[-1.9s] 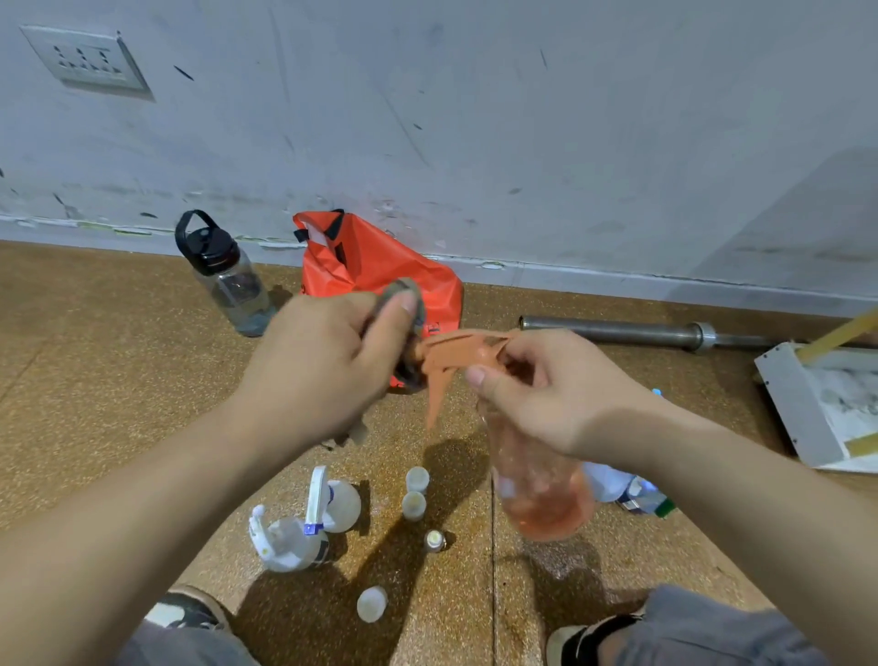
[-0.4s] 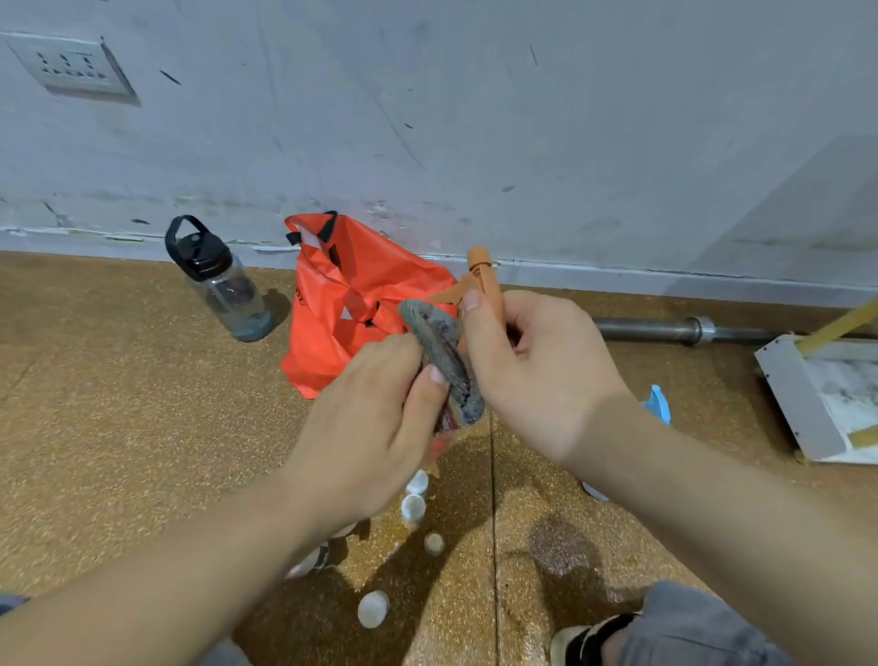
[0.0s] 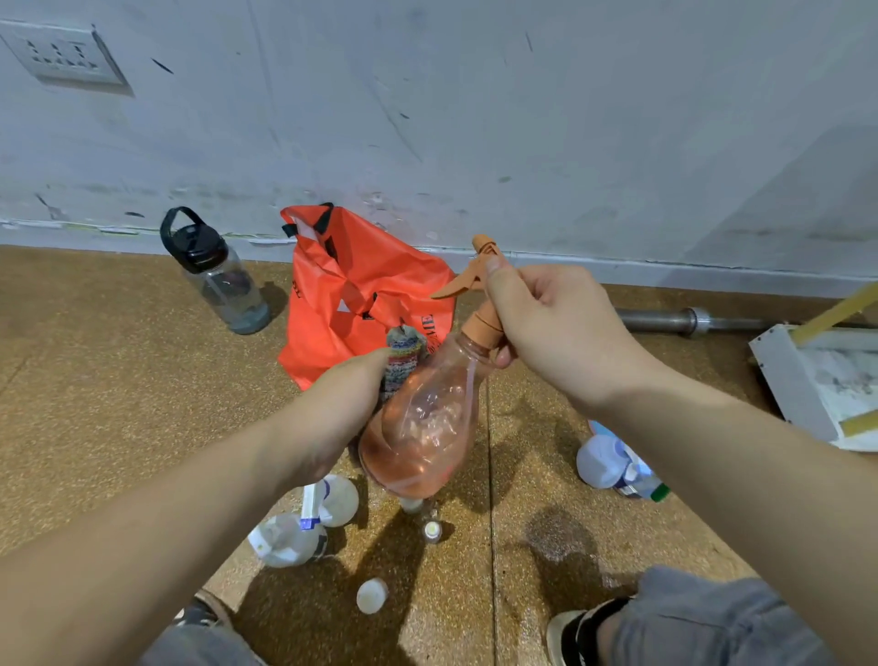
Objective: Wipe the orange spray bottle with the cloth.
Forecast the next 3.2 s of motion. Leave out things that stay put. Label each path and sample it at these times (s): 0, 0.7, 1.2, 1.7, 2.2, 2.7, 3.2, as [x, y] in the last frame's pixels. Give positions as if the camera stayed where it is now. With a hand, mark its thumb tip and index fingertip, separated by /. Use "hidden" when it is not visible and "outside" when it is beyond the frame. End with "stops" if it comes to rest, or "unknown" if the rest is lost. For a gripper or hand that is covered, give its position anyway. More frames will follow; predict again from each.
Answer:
orange spray bottle: [442, 391] [469, 305] [457, 371] [454, 359] [452, 360] [469, 311] [462, 406]
gray striped cloth: [399, 360] [490, 377] [386, 391] [386, 410] [405, 444] [458, 364] [440, 393]
left hand: [401, 347]/[416, 378] [482, 414]/[472, 348] [381, 345]/[411, 374] [379, 344]/[402, 342] [396, 337]/[425, 365] [472, 398]/[462, 323] [433, 358]/[458, 370]
right hand: [490, 258]/[484, 330] [502, 273]/[498, 332] [533, 251]/[507, 310] [539, 257]/[498, 317] [545, 251]/[510, 299] [484, 300]/[488, 353] [501, 283]/[502, 340]

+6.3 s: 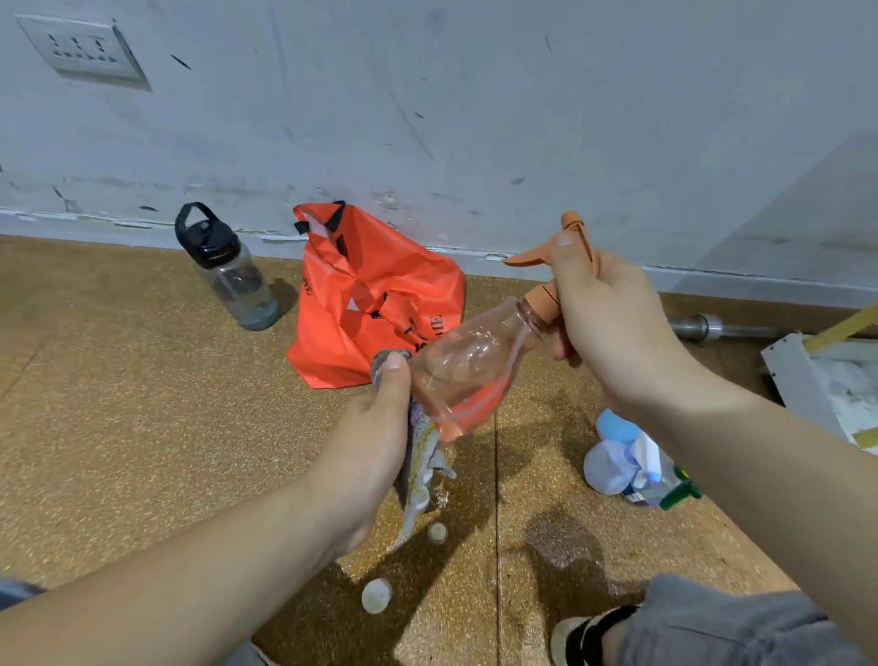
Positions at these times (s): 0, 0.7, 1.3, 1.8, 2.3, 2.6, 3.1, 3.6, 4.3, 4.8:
orange spray bottle: [487, 349] [515, 294] [461, 423] [444, 410] [471, 421] [457, 388] [488, 385] [506, 264] [473, 373] [505, 296]
gray striped cloth: [416, 446] [460, 348] [420, 368] [387, 407] [459, 298] [387, 360] [462, 310] [483, 328] [447, 373] [476, 340]
left hand: [396, 356]/[431, 403] [486, 392]/[469, 343] [471, 393]/[461, 386] [422, 390]/[455, 356] [464, 318]/[478, 293] [380, 294]/[425, 315] [488, 346]/[466, 285] [487, 386]/[466, 312] [452, 331]/[467, 321] [475, 371]/[469, 313]
right hand: [564, 232]/[531, 283] [484, 285]/[492, 310] [463, 342]/[454, 318] [452, 331]/[465, 362] [465, 340]/[477, 367] [490, 259]/[491, 322] [529, 259]/[509, 307] [517, 232]/[485, 305] [522, 264]/[491, 318] [542, 266]/[505, 305]

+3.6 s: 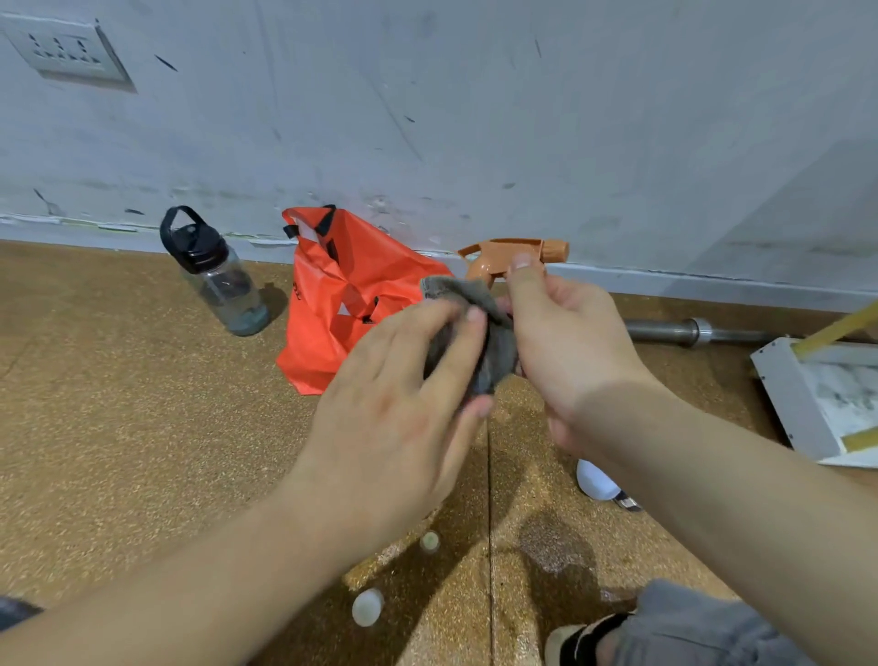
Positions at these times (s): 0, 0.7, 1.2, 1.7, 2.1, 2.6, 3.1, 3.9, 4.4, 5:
orange spray bottle: [497, 272] [463, 382] [496, 303] [463, 337] [432, 340] [452, 339] [455, 339] [466, 391] [461, 397] [484, 358]
gray striped cloth: [473, 336] [437, 383] [466, 348] [411, 442] [380, 437] [398, 440] [379, 373] [416, 421] [431, 346] [467, 404]
left hand: [477, 396]/[456, 320] [442, 340]/[458, 329] [466, 381]/[459, 321] [360, 337]/[441, 352] [341, 338]/[402, 374] [363, 341]/[422, 360] [357, 307]/[387, 358] [438, 319]/[469, 320] [472, 364]/[453, 336] [481, 421]/[483, 365]
right hand: [508, 239]/[476, 313] [513, 271]/[482, 327] [533, 273]/[496, 312] [572, 261]/[539, 286] [508, 264]/[476, 333] [527, 275]/[508, 321] [514, 269]/[507, 340] [477, 270]/[481, 322] [471, 276]/[476, 332] [465, 342]/[484, 366]

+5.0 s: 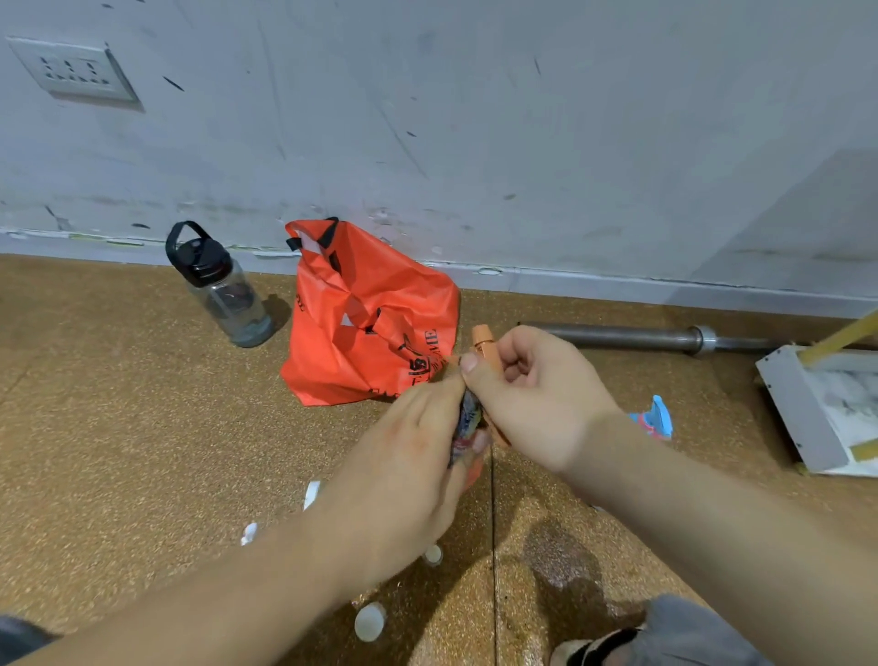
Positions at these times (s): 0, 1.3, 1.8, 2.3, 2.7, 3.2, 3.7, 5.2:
orange spray bottle: [483, 373] [453, 446] [458, 413] [493, 440] [482, 498] [501, 460] [448, 422] [586, 421]
gray striped cloth: [466, 420] [414, 392] [383, 423] [360, 361] [456, 357] [358, 402] [413, 442] [505, 469]
left hand: [480, 438]/[483, 380] [452, 402]/[456, 382] [418, 323]/[445, 314] [334, 272]/[352, 338] [441, 367]/[443, 323] [329, 304]/[360, 357] [416, 359]/[461, 361] [506, 425]/[518, 439]
right hand: [464, 358]/[483, 381] [456, 375]/[459, 379] [447, 357]/[467, 373] [462, 359]/[494, 389] [439, 409]/[453, 415] [455, 384]/[492, 411] [446, 337]/[457, 380] [583, 395]/[590, 395]

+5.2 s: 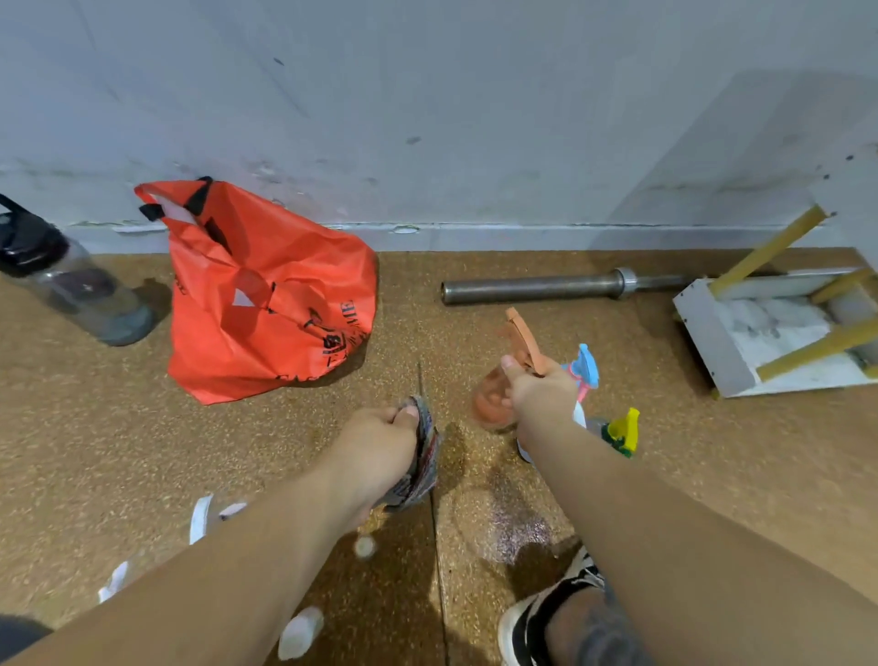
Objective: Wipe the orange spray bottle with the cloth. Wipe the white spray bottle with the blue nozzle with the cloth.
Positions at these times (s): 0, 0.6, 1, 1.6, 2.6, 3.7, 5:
orange spray bottle: [505, 384] [504, 392] [475, 417] stops
gray striped cloth: [418, 453] [433, 446] [308, 472] [41, 598] outside [291, 307] [207, 287]
white spray bottle with blue nozzle: [213, 515] [213, 515] [213, 515] [213, 515] [141, 526] [295, 456] [278, 464]
left hand: [415, 403]/[432, 416] [429, 398]/[429, 417] [294, 404]/[309, 450] [17, 519]/[12, 581] outside [231, 291]/[293, 268] [231, 375]/[270, 248]
right hand: [505, 355]/[512, 354] [501, 388]/[505, 396] [376, 438]/[384, 446] [217, 560]/[236, 549] [171, 432]/[214, 461] [283, 381]/[224, 227] [245, 422]/[268, 377]

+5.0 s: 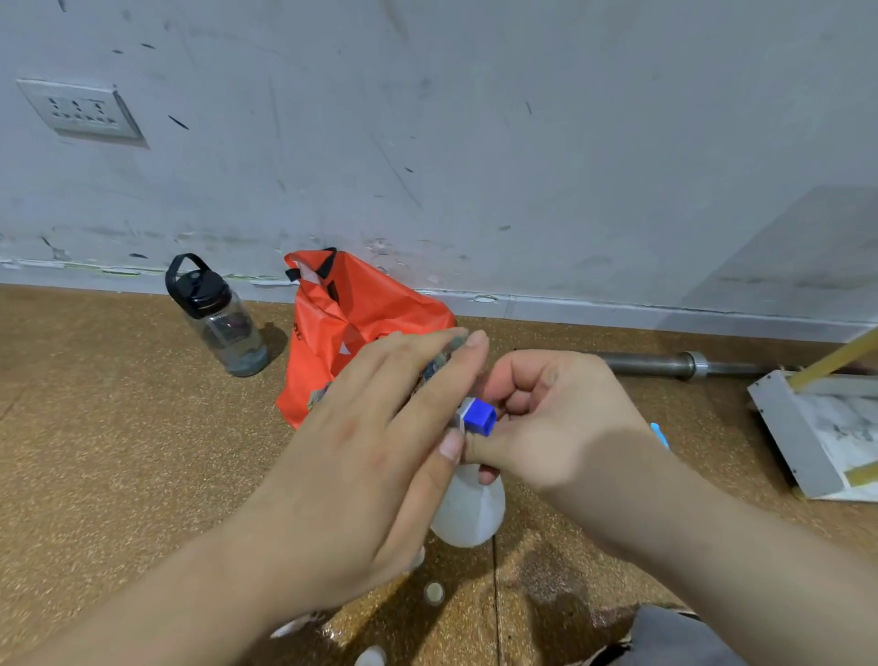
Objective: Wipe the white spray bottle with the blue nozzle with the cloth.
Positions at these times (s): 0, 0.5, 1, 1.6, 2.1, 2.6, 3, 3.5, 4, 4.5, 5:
gray striped cloth: [436, 365] [354, 432] [450, 372] [385, 441] [432, 390] [444, 551] [414, 414] [443, 389] [445, 370] [433, 370] [434, 501]
white spray bottle with blue nozzle: [468, 488] [470, 487] [467, 503] [427, 483] [462, 406] [447, 417] [482, 388] [462, 371] [465, 402] [460, 397] [450, 396]
left hand: [449, 424]/[472, 343] [324, 338]/[361, 347] [428, 381]/[457, 359] [366, 312]/[363, 383] [443, 417]/[440, 345] [400, 400]/[435, 413] [399, 345]/[394, 360] [443, 421]/[454, 365] [439, 388]/[451, 336] [434, 379]/[447, 335] [412, 402]/[435, 400]
right hand: [441, 456]/[469, 427] [462, 463]/[478, 429] [433, 457]/[444, 426] [414, 414]/[419, 403] [446, 323]/[484, 352] [489, 297]/[501, 316] [487, 302]/[518, 324] [487, 281]/[496, 311] [477, 301]/[488, 331] [479, 307]/[481, 327] [504, 299]/[502, 311]

